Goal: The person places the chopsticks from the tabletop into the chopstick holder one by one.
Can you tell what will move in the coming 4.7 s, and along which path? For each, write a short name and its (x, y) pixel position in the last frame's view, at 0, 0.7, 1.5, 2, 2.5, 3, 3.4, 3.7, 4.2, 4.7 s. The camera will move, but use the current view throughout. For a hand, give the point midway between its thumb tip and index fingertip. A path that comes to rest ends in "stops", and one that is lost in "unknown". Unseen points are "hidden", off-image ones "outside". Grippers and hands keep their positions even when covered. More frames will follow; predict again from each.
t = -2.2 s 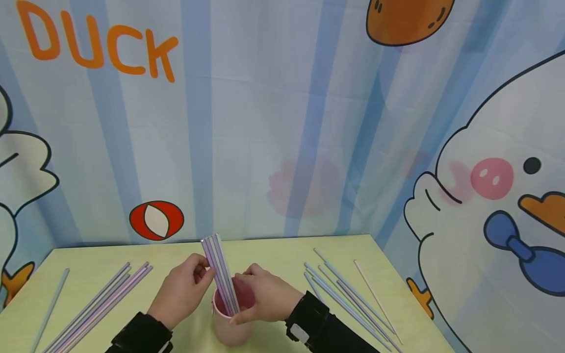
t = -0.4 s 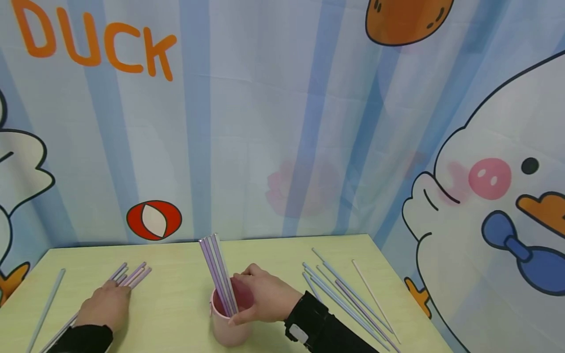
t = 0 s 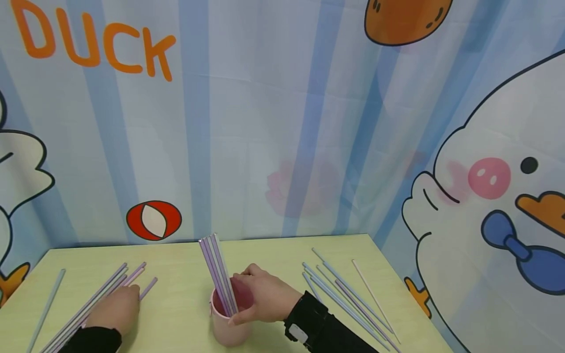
purple chopstick: (144, 292) (156, 302) (149, 286) (162, 246) (184, 248) (200, 265) (206, 273) (209, 278) stops
left hand: (150, 293) (164, 289) (166, 250) (163, 222) (182, 220) (198, 233) (207, 247) (209, 255) (212, 260) (213, 261)

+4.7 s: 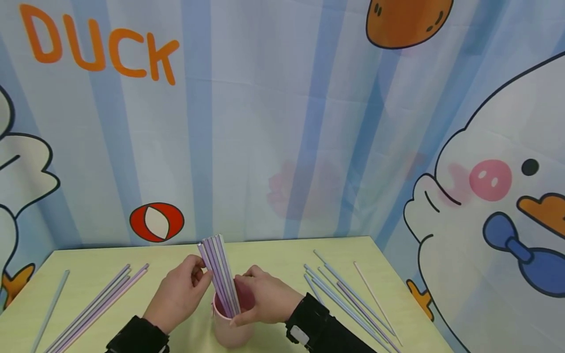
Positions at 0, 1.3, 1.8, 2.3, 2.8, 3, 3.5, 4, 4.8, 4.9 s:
pink chopstick: (104, 311) (104, 311) (133, 283) (137, 293) (148, 305) (150, 311) (148, 305) (153, 265) (185, 250) (190, 254)
left hand: (215, 263) (136, 285) (137, 288) (143, 295) (157, 298) (162, 296) (165, 276) (163, 244) (182, 222) (186, 224)

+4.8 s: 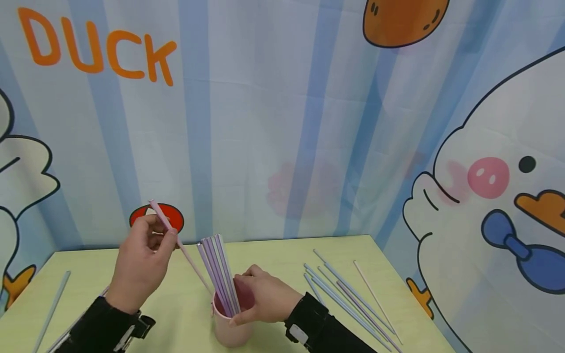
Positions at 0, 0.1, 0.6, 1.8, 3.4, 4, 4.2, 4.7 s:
pink chopstick: (183, 249) (187, 253) (197, 263) (213, 281) hidden hidden hidden hidden
purple chopstick: (119, 283) (119, 283) (119, 283) (119, 283) (119, 283) (132, 276) (132, 276) (137, 284)
left hand: (181, 223) (185, 224) (196, 234) (214, 262) (141, 279) (138, 280) (137, 282) unknown

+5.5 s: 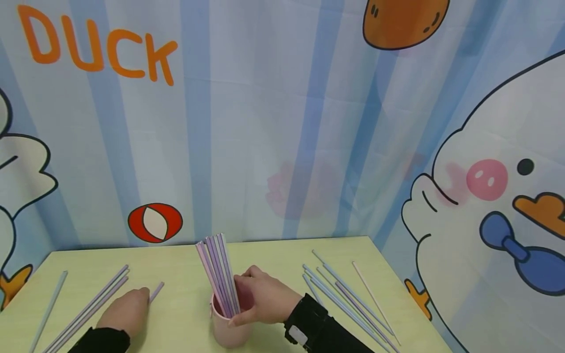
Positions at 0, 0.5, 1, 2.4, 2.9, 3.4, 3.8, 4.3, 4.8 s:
purple chopstick: (150, 299) (151, 301) (152, 290) (192, 260) (204, 272) (209, 280) (210, 281) (212, 282) hidden
left hand: (157, 296) (166, 276) (164, 255) (190, 232) (202, 248) (211, 260) (213, 264) (211, 266) (164, 274)

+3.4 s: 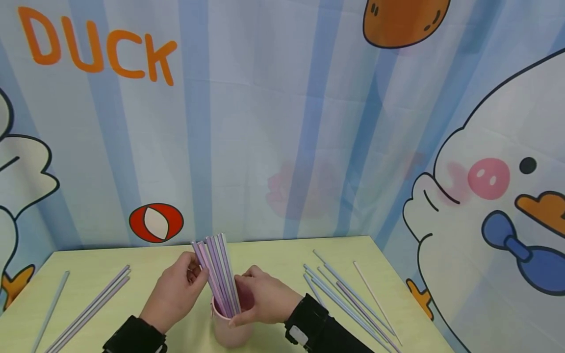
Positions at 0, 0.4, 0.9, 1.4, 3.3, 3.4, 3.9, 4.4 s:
purple chopstick: (92, 315) (92, 315) (92, 315) hidden (118, 295) (121, 296) (137, 306) (144, 291)
left hand: (211, 260) (213, 264) (211, 266) (165, 274) (125, 297) (128, 298) (147, 297) (159, 274)

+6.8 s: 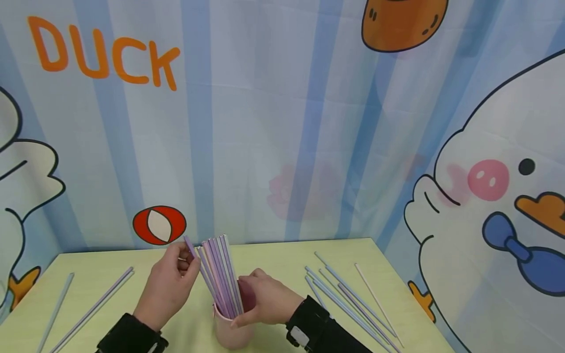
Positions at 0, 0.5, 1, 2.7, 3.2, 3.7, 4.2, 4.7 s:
pale green chopstick: (93, 313) (93, 313) (93, 313) (93, 313) (107, 309) (123, 305) (143, 301) hidden
left hand: (202, 248) (212, 258) (213, 261) (127, 286) unknown

